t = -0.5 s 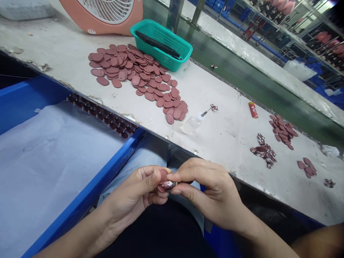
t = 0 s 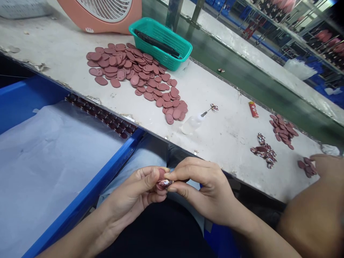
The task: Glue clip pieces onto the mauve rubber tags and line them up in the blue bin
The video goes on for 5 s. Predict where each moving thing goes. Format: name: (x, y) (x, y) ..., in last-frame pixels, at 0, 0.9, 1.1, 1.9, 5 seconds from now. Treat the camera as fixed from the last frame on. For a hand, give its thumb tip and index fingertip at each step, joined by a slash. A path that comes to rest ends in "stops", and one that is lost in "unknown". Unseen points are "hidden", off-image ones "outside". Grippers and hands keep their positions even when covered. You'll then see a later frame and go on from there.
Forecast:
mauve oval rubber tag: (161, 176) (132, 149) (124, 148) hidden hidden
small maroon and white clip piece: (165, 183) (125, 159) (112, 152) hidden hidden
left hand: (161, 169)/(169, 175) (135, 159)/(128, 163) (117, 151)/(113, 156) (127, 141)/(123, 141) unknown
right hand: (168, 188)/(165, 184) (133, 161)/(129, 153) (125, 163)/(124, 154) (149, 161)/(143, 157) (142, 170)/(140, 169)

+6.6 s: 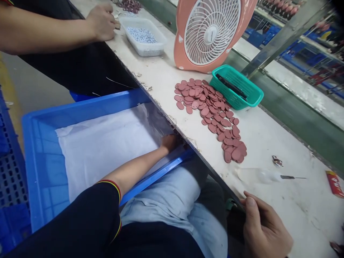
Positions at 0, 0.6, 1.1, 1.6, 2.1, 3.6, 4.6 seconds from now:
translucent glue bottle with needle tip: (256, 176) (256, 176) (256, 176) (256, 176) (256, 176) (268, 180) (272, 212)
bunch of mauve rubber tags: (221, 124) (221, 124) (221, 124) (221, 124) (223, 118) (227, 136) (227, 136)
left hand: (180, 142)/(178, 139) (185, 146)/(183, 141) (189, 144)/(189, 139) (172, 143)/(172, 143) (226, 135)/(234, 126) (203, 136)/(211, 130) (233, 187)/(223, 191)
right hand: (249, 198)/(246, 196) (250, 200)/(247, 198) (285, 204)/(273, 201) (283, 114)/(288, 112) (281, 113)/(284, 112) (251, 176)/(266, 166) (243, 207)/(246, 198)

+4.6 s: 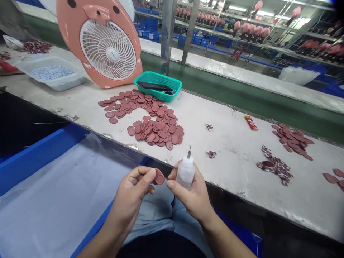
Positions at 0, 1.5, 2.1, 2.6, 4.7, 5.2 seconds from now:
translucent glue bottle with needle tip: (185, 174) (221, 238) (216, 230) (216, 223) (195, 148) (195, 148)
mauve oval rubber tag: (158, 177) (157, 207) (156, 207) (156, 202) hidden hidden
small maroon and white clip piece: hidden hidden hidden hidden (202, 82) (203, 89)
left hand: (156, 171)/(157, 179) (152, 214)/(160, 197) (155, 216)/(161, 198) (154, 210)/(160, 194) unknown
right hand: (165, 183)/(174, 173) outside/(203, 211) (219, 255)/(206, 209) (224, 241)/(206, 205) (210, 129)/(210, 123) (202, 88)/(205, 86)

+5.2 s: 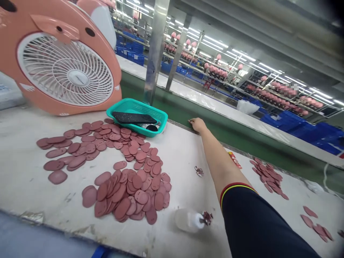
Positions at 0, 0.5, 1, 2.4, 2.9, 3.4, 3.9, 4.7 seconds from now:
small maroon and white clip piece: (190, 122) (254, 153) hidden hidden hidden hidden hidden hidden
right hand: (189, 120)/(191, 117) (241, 154)/(235, 149) unknown

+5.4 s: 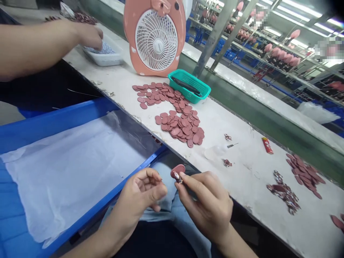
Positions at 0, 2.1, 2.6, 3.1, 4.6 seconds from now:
translucent glue bottle with needle tip: (216, 152) (216, 152) (216, 152) (216, 152) (198, 182)
left hand: (170, 182)/(162, 180) (126, 114)/(122, 112) (126, 113)/(123, 111) (115, 110)/(110, 101) (186, 181)/(186, 175)

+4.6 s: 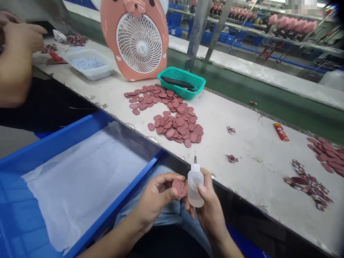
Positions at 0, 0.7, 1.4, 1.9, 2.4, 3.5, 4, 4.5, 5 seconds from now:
translucent glue bottle with needle tip: (196, 186) (243, 239) (237, 229) (235, 228) hidden (220, 133) (223, 135) stops
mauve oval rubber tag: (179, 189) (176, 197) (177, 195) (176, 195) (176, 195) hidden hidden hidden (179, 198)
small maroon and white clip piece: hidden hidden hidden hidden (210, 98) (210, 98) (232, 86) (304, 86) (196, 194)
left hand: (178, 189)/(180, 180) (172, 198)/(179, 189) (177, 195)/(181, 187) stops
right hand: (196, 185)/(193, 178) (246, 257)/(224, 214) (239, 242)/(225, 208) (237, 235)/(227, 206) unknown

